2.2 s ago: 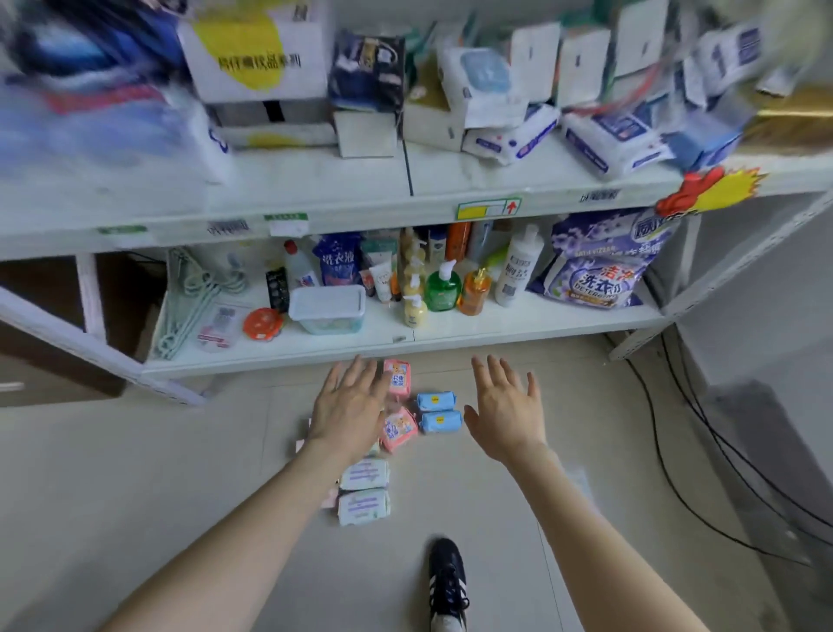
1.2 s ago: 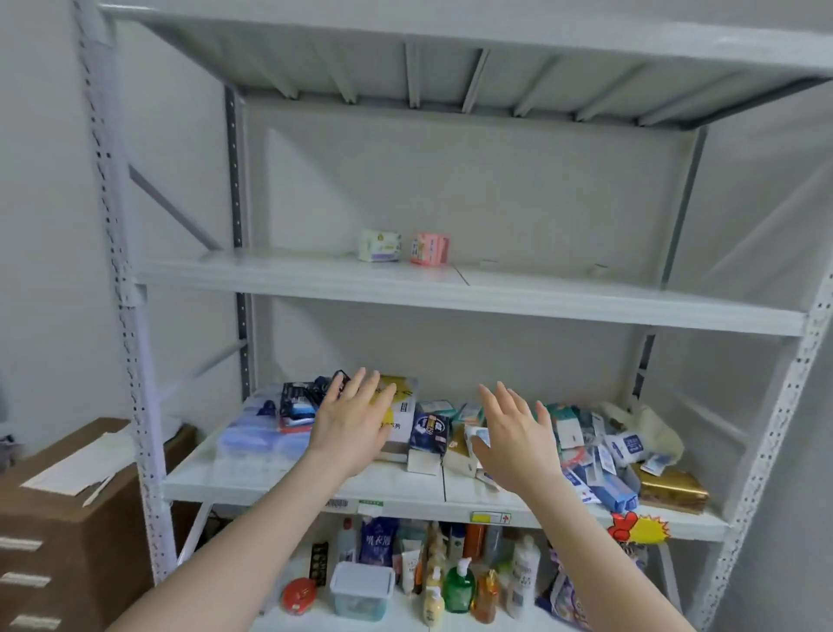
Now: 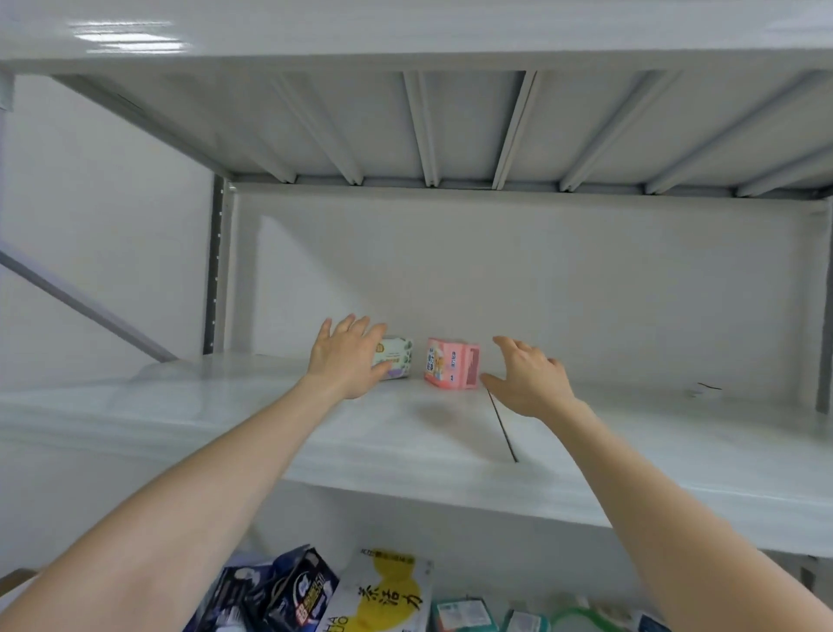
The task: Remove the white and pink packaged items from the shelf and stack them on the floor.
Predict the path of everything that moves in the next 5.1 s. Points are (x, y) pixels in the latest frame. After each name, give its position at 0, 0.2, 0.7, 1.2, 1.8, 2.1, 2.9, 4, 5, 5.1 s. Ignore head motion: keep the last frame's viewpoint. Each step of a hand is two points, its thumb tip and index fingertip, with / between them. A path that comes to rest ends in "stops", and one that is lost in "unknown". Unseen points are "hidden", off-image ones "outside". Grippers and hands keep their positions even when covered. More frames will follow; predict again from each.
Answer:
white and purple pad pack: (391, 357) (391, 357) (385, 359) (387, 358) (393, 369) (386, 378) (353, 377) hidden hidden hidden
pink bear-print pad pack: (452, 364) (452, 364) (450, 364) (450, 365) (459, 380) (465, 391) (475, 392) hidden hidden hidden
left hand: (389, 359)/(382, 321) (392, 351)/(383, 317) (383, 355)/(363, 333) (380, 357)/(362, 340) (390, 363)/(372, 351) (371, 375)/(363, 357) (337, 381)/(313, 367) unknown
right hand: (483, 372)/(497, 335) (466, 358)/(479, 328) (436, 354)/(466, 340) (442, 359)/(462, 355) (459, 372)/(476, 363) (472, 382)/(489, 352) (476, 391)/(505, 380) unknown

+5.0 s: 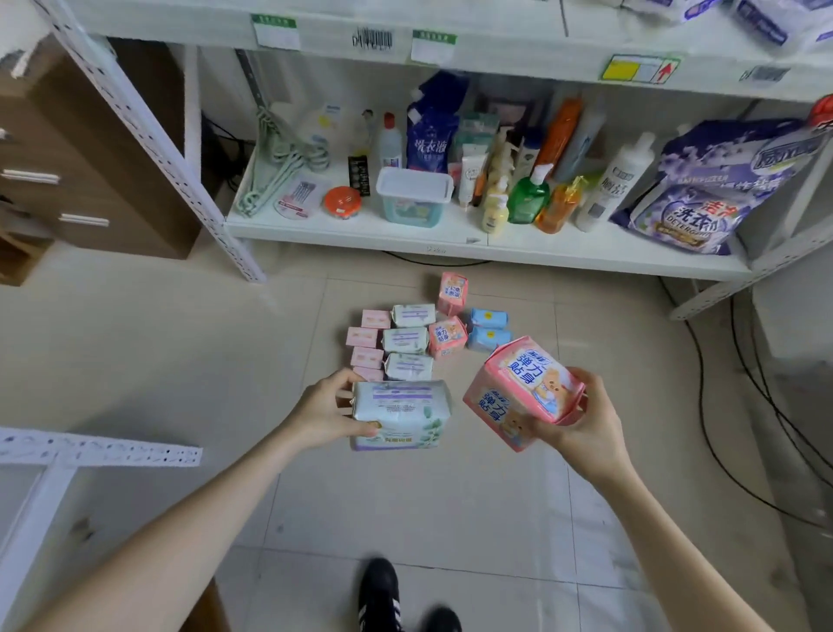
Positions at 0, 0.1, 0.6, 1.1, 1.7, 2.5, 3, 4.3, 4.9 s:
white and purple pad pack: (400, 413) (400, 415) (404, 429) (399, 426) (397, 436) stops
pink bear-print pad pack: (523, 392) (506, 396) (466, 409) (453, 412) (449, 401) (462, 363) (456, 367) stops
pink bear-print pad pack: (453, 292) (453, 292) (453, 292) (453, 292) (453, 292) (453, 292) (453, 292) (452, 297) (454, 312)
left hand: (375, 432)/(364, 394) (380, 431)/(371, 397) (387, 442)/(383, 417) (384, 441)/(379, 416) (422, 402)/(424, 372) (447, 368)/(450, 345) (445, 367)/(445, 346) (443, 305)/(448, 288) (442, 315)/(450, 304)
right hand: (521, 426)/(558, 378) (506, 425)/(537, 383) (465, 428)/(483, 399) (454, 430)/(467, 404) (452, 420)/(462, 387) (469, 377)/(472, 350) (462, 384)/(467, 354) (463, 292)/(464, 296) (464, 305)/(475, 311)

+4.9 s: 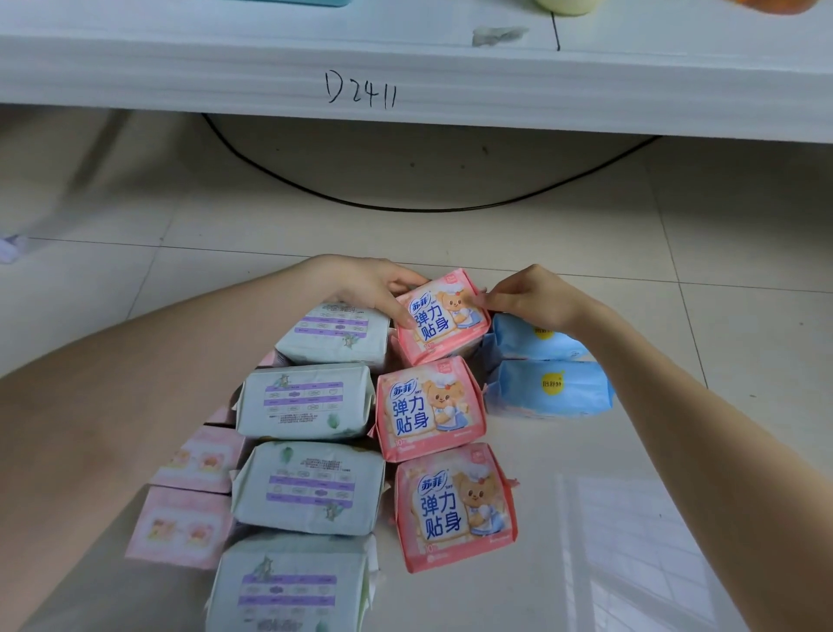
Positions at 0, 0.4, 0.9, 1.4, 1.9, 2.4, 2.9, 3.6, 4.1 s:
small pale pink box: (271, 358) (271, 358) (271, 358) (271, 358) (271, 358) (271, 358) (271, 358) (264, 333) (258, 318)
small pale pink box: (219, 413) (219, 413) (219, 413) (219, 413) (219, 413) (219, 413) (219, 413) (202, 397) (193, 398)
left hand: (411, 326)/(433, 297) (411, 323)/(424, 300) (332, 332)/(332, 289) outside/(28, 422) outside (10, 350)/(49, 269) (198, 351)/(222, 293) (223, 352)/(257, 293) (219, 331)/(243, 288)
right hand: (468, 298)/(496, 313) (465, 310)/(480, 315) (507, 339)/(520, 306) (373, 534)/(427, 373) outside/(38, 413) (98, 455)/(176, 378) (174, 435)/(225, 381) (163, 412)/(214, 369) (154, 417)/(198, 376)

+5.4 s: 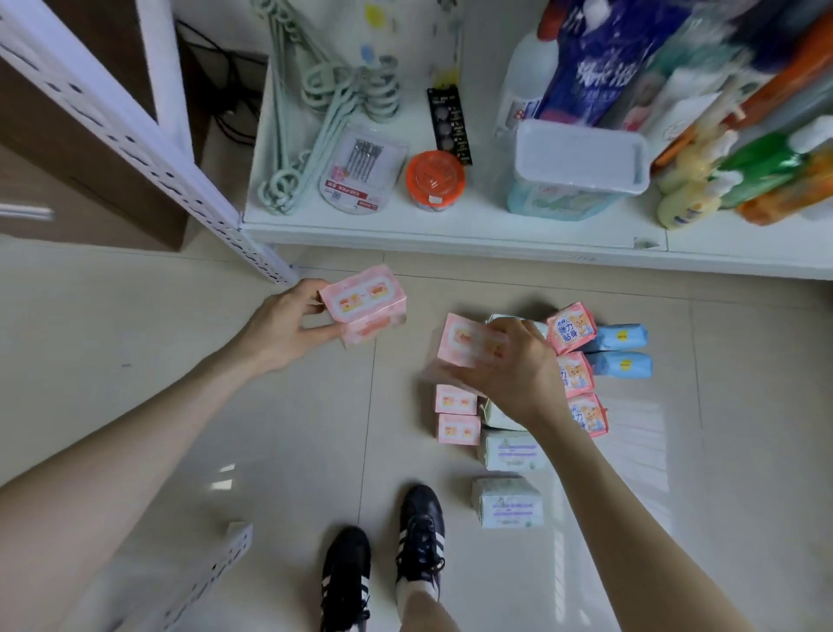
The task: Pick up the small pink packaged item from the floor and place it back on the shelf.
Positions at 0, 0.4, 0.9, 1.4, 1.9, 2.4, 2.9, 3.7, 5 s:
small pale pink box: (364, 304) (232, 275) hidden hidden hidden hidden hidden hidden hidden
small pale pink box: (471, 347) (544, 318) hidden hidden hidden hidden hidden hidden hidden
left hand: (345, 330)/(336, 294) (192, 328)/(192, 254) unknown
right hand: (442, 365)/(486, 326) (480, 338)/(563, 240) unknown

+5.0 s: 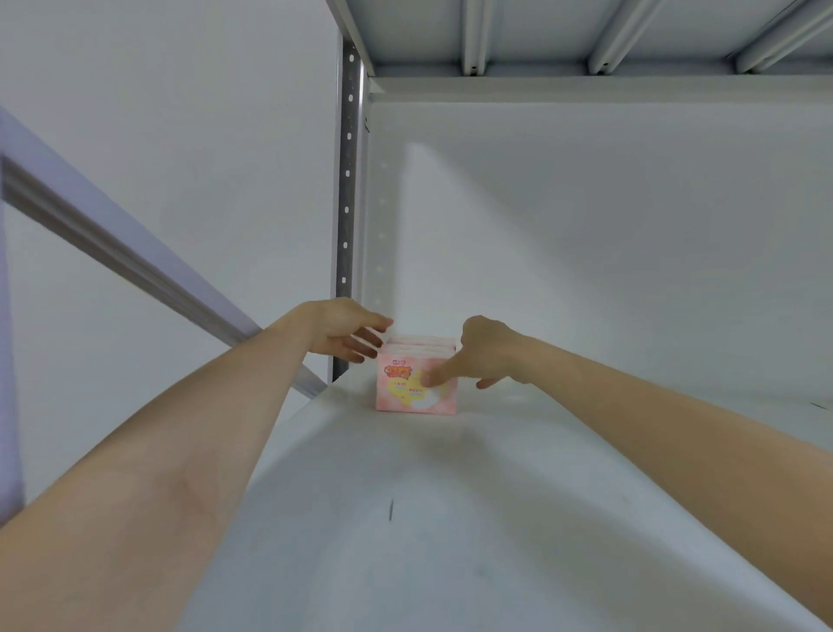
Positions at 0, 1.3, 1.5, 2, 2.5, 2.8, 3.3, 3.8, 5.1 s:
small pale pink box: (418, 379) (419, 454) stops

